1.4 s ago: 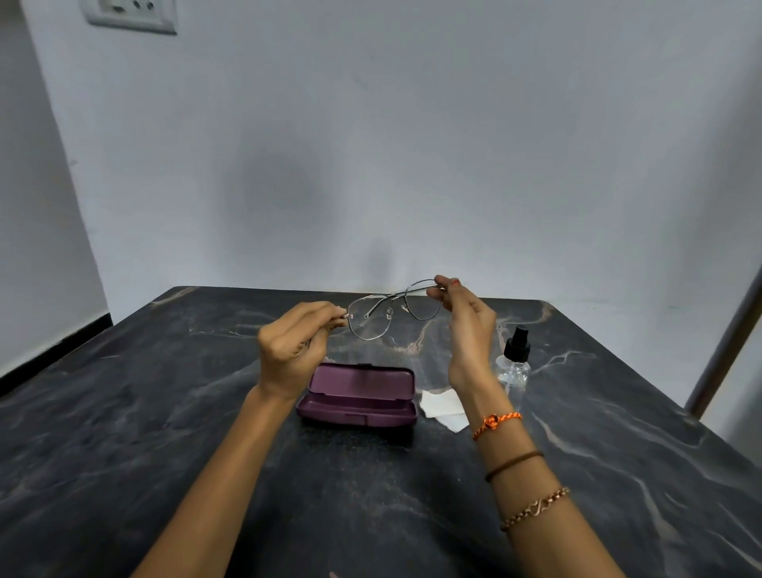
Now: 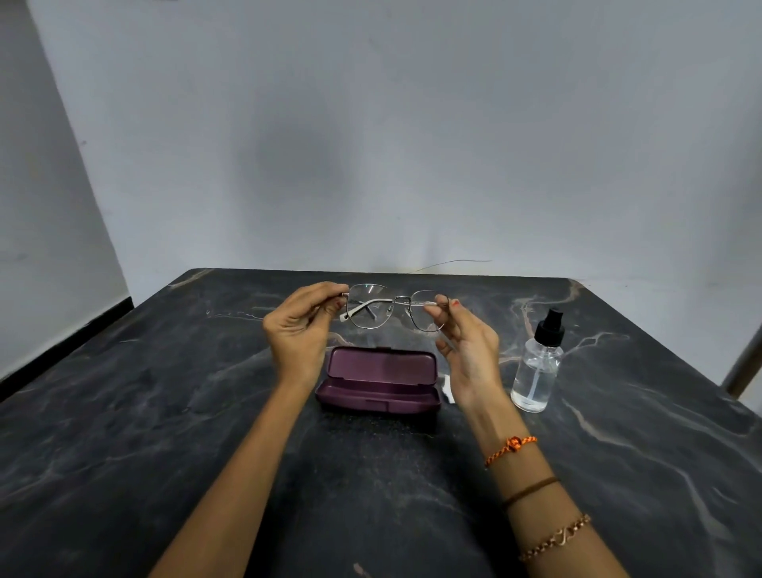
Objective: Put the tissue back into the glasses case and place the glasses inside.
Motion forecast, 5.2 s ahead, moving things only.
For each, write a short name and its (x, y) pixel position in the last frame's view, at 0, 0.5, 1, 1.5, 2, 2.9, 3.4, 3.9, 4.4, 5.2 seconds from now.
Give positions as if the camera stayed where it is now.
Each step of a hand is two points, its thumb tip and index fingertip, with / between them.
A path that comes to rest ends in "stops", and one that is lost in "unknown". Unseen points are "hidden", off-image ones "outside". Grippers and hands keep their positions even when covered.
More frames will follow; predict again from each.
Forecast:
metal-framed eyeglasses: (396, 307) (393, 313) (389, 319) (279, 349) (244, 421) (237, 427) stops
white tissue: (449, 389) (449, 389) (449, 389) (449, 389) (449, 389) (449, 389) (449, 389) (449, 389) (456, 395) (478, 376)
left hand: (345, 298)/(343, 275) (345, 314)/(343, 297) (341, 308)/(345, 298) (221, 346)/(217, 328) (184, 423)/(189, 404) (172, 417)/(185, 400) (212, 398)/(209, 379) (402, 410)/(387, 398) (390, 401)/(381, 394) (398, 376)/(399, 355)
right hand: (446, 300)/(433, 298) (440, 306)/(429, 301) (439, 316)/(431, 314) (338, 335)/(332, 335) (299, 398)/(285, 400) (284, 417)/(287, 386) (311, 396)/(301, 351) (458, 385)/(461, 365) (458, 388)/(464, 382) (499, 308)/(494, 315)

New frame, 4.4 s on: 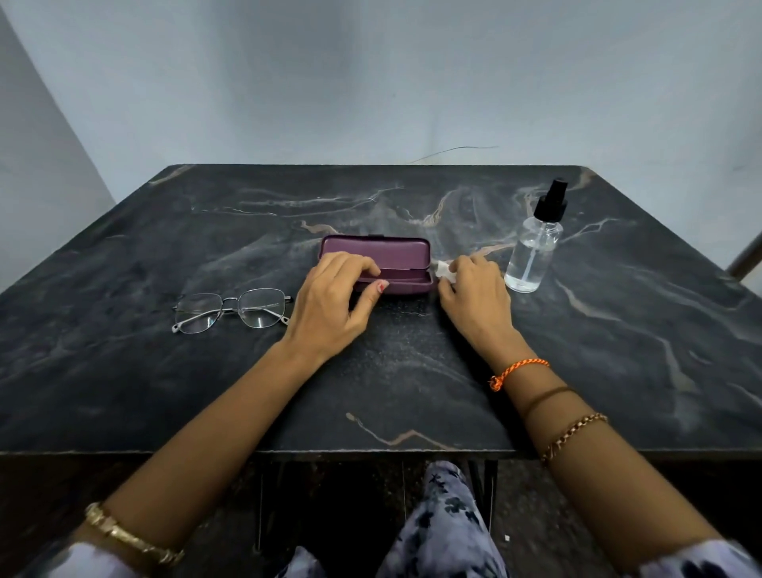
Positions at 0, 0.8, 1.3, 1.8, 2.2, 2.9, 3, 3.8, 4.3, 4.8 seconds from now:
white tissue: (445, 271) (467, 240) (420, 152) (373, 232) (366, 252) (363, 273) (362, 272) (362, 280) (371, 279) (372, 282)
left hand: (379, 279)/(371, 275) (387, 255)/(388, 234) (389, 188)/(405, 219) (337, 220)/(337, 223) (331, 244)/(329, 246) (333, 264)/(326, 264) (330, 264)/(326, 263) (321, 283)/(334, 261) (355, 278)/(367, 271) (358, 279)/(358, 276)
right hand: (450, 272)/(457, 267) (497, 177)/(491, 188) (467, 111)/(466, 115) (427, 223)/(433, 221) (420, 253)/(417, 251) (420, 271)/(414, 269) (419, 270)/(413, 270) (425, 279)/(416, 261) (420, 270)/(405, 267) (420, 274)/(393, 266)

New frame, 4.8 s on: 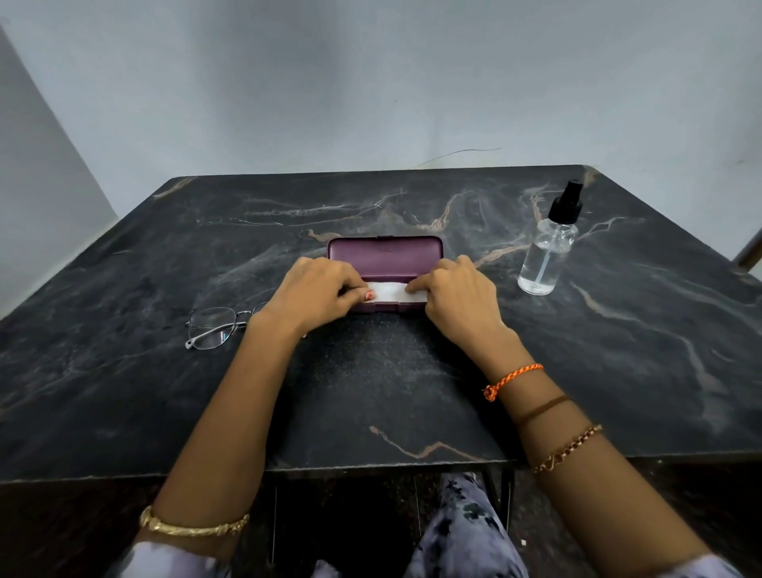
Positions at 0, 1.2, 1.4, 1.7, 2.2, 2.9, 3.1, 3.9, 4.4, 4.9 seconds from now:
metal-framed eyeglasses: (242, 325) (242, 325) (242, 325) (242, 325) (242, 325) (244, 330) (251, 319) (389, 255) (393, 276) (396, 287)
left hand: (372, 288)/(371, 285) (385, 298)/(379, 266) (376, 270)/(365, 249) (281, 249)/(277, 239) (162, 335)/(182, 317) (180, 333)/(193, 327) (186, 326)/(196, 315) (325, 250)/(337, 242) (335, 276)/(348, 272) (337, 283)/(352, 274)
right hand: (434, 281)/(405, 273) (452, 263)/(438, 264) (437, 254)/(434, 231) (368, 297)/(363, 273) (327, 315)/(322, 306) (318, 315)/(319, 311) (325, 299)/(327, 296) (449, 251)/(445, 257) (450, 267)/(448, 274) (454, 278)/(451, 279)

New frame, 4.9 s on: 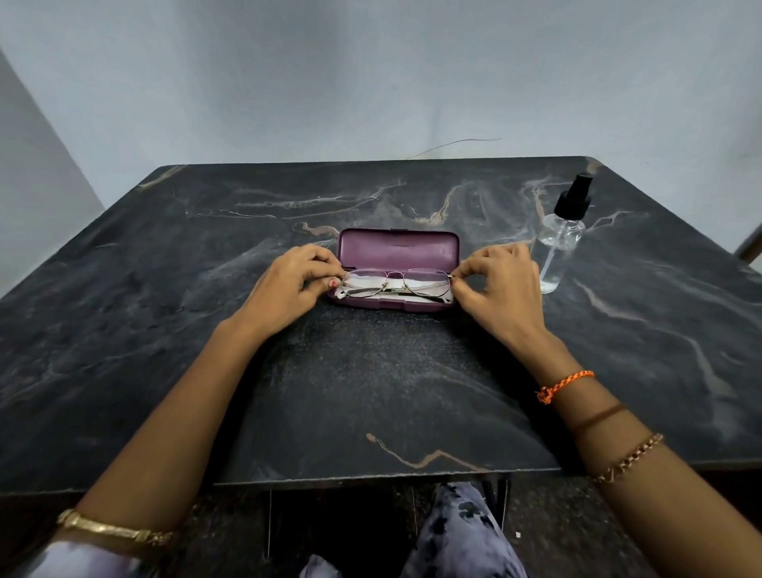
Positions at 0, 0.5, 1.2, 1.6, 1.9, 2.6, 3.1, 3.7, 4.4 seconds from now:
purple glasses case: (396, 271) (396, 271) (399, 273) (398, 271) (400, 273) (398, 276) (395, 286) stops
left hand: (332, 280)/(348, 270) (336, 282)/(346, 237) (351, 292)/(349, 237) (355, 298)/(348, 237) (355, 304)/(345, 233) (359, 303)/(348, 233) (354, 300)/(348, 263) (364, 309)/(368, 255) (354, 312)/(360, 265)
right hand: (455, 275)/(452, 276) (459, 275)/(456, 279) (458, 280)/(453, 277) (435, 274)/(455, 240) (415, 321)/(458, 217) (415, 318)/(440, 231) (416, 312)/(421, 267) (411, 309)/(403, 254) (425, 312)/(419, 267)

